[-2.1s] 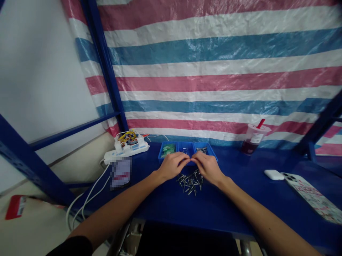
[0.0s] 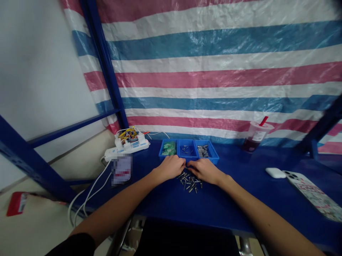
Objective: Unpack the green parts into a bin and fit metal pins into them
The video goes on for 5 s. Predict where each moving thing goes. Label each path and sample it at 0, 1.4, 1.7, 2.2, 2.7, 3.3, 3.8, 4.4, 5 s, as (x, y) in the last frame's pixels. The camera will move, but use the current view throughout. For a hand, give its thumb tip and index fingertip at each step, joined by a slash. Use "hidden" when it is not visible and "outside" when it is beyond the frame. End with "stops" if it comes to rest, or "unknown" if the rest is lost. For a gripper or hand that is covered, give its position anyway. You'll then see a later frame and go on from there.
left hand: (184, 166)/(183, 167) (189, 162)/(188, 164) (190, 158)/(190, 158) (189, 159)/(190, 160) (189, 157)/(189, 159) (189, 157)/(190, 159) (188, 156)/(188, 158) (187, 156)/(188, 157) (189, 159)/(191, 161)
right hand: (190, 169)/(189, 168) (193, 163)/(192, 163) (193, 159)/(191, 158) (194, 158)/(191, 159) (193, 158)/(190, 158) (194, 156)/(192, 158) (196, 155)/(193, 157) (197, 154)/(196, 157) (194, 159)/(193, 162)

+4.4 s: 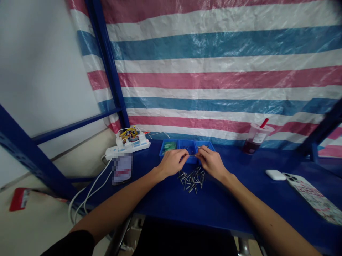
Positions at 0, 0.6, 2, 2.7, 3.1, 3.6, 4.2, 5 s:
left hand: (188, 156)/(188, 158) (189, 160)/(191, 161) (189, 156)/(189, 158) (186, 155)/(187, 156) (187, 158)/(188, 159) (191, 167)/(191, 168) (190, 167)/(191, 165) (190, 162)/(190, 163)
right hand: (198, 155)/(196, 158) (194, 160)/(194, 163) (199, 154)/(196, 155) (203, 152)/(199, 152) (199, 152)/(198, 149) (199, 165)/(197, 167) (198, 167)/(197, 168) (195, 162)/(193, 163)

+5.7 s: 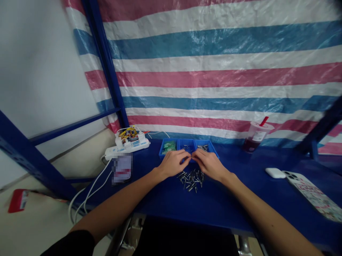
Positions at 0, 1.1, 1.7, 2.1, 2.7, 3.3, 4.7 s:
right hand: (194, 158)/(192, 160) (196, 155)/(195, 157) (197, 154)/(195, 156) (198, 154)/(196, 157) (194, 158)/(194, 161) (194, 158)/(191, 155) (200, 148)/(199, 144)

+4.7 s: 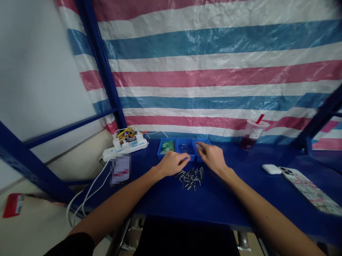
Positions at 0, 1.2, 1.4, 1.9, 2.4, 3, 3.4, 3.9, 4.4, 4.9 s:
right hand: (199, 147)/(197, 144) (199, 166)/(196, 168) (198, 167)/(197, 168) (197, 165)/(195, 166) (194, 161)/(193, 162) (192, 159)/(194, 160) (191, 160)/(192, 157) (192, 161)/(192, 162) (191, 160)/(191, 161) (194, 158)/(192, 161)

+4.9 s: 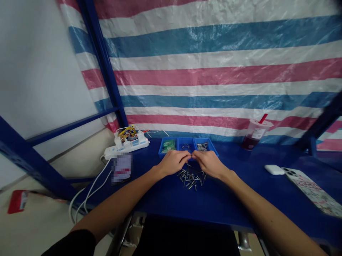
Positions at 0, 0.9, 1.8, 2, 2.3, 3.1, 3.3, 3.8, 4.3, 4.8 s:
left hand: (189, 157)/(191, 159) (188, 157)/(189, 160) (187, 153)/(190, 154) (188, 153)/(189, 154) (187, 152)/(188, 153) (188, 166)/(188, 165) (187, 167)/(187, 166) (186, 166)/(186, 166) (188, 161)/(189, 159) (188, 162)/(188, 162)
right hand: (195, 157)/(193, 160) (193, 158)/(192, 160) (195, 153)/(191, 154) (195, 153)/(193, 153) (198, 151)/(194, 151) (191, 164)/(191, 165) (191, 167)/(191, 167) (194, 165)/(193, 166) (192, 162)/(192, 164) (191, 160)/(193, 163)

